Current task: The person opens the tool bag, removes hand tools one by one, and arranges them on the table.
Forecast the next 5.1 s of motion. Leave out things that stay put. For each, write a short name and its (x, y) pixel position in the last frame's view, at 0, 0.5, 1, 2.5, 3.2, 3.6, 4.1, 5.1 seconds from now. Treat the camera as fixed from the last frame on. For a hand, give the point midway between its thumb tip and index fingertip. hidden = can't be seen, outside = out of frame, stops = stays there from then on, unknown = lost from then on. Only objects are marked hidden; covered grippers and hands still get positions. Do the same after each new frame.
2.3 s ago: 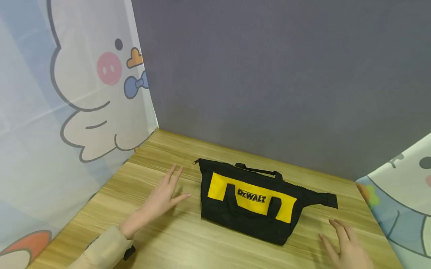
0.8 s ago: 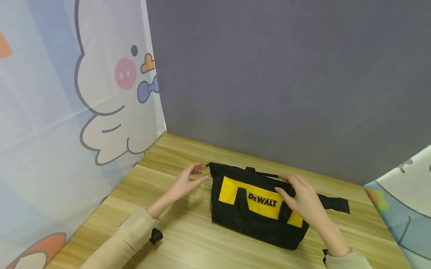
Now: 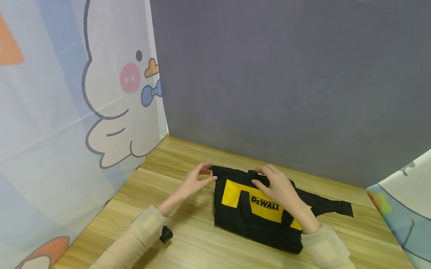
right hand: (255, 179) (241, 176) (231, 174) (209, 173) (209, 172) (212, 171) (215, 171) (219, 170)

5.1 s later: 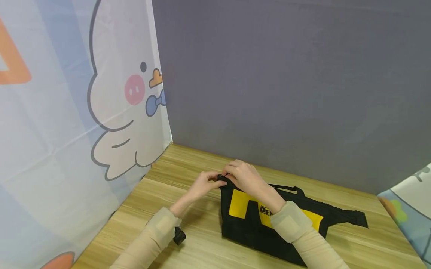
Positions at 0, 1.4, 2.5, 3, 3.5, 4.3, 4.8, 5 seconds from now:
right hand: (224, 179) (225, 179) (229, 178) (237, 180) (241, 181) (254, 185) (259, 187) (260, 187)

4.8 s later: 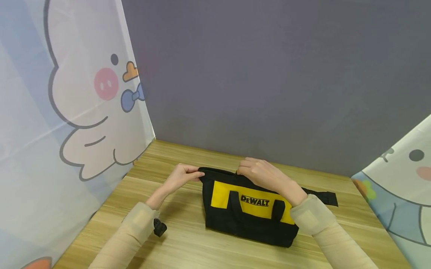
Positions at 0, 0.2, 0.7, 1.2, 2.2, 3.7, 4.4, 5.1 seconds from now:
right hand: (239, 177) (240, 177) (245, 177) (250, 178) (271, 183) (282, 185) (287, 185) (297, 186)

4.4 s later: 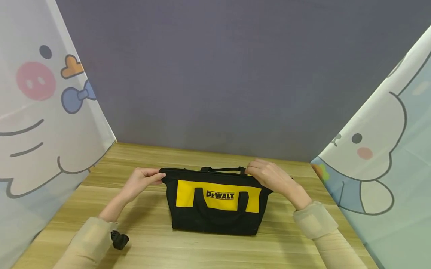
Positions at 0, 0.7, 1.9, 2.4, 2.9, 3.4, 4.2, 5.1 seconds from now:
right hand: (248, 177) (257, 178) (269, 180) (282, 180) (285, 181) (293, 183) (299, 189) (296, 190)

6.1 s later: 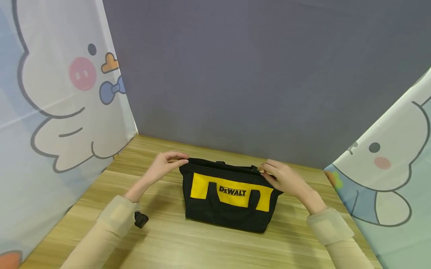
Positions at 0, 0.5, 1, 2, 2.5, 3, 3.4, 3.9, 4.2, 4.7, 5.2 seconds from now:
left hand: (185, 162) (190, 164) (190, 164) (199, 159) (201, 162) (206, 162) (204, 166) (202, 171) stops
right hand: (262, 177) (243, 174) (231, 173) (221, 177) (215, 184) unknown

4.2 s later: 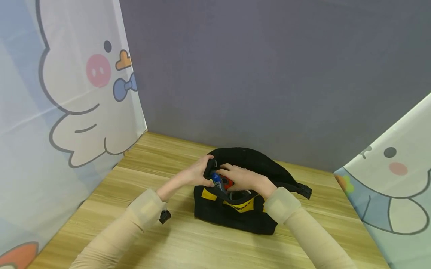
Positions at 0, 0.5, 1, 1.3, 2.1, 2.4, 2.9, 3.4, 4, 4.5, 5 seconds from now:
blue and gray hand tool: (219, 182) hidden hidden hidden hidden hidden hidden hidden (227, 189) (228, 186) (232, 178)
right hand: (220, 185) (216, 192) (218, 194) (220, 192) (219, 189) (220, 192) (219, 192) (220, 192) (228, 191) (229, 190) (234, 185)

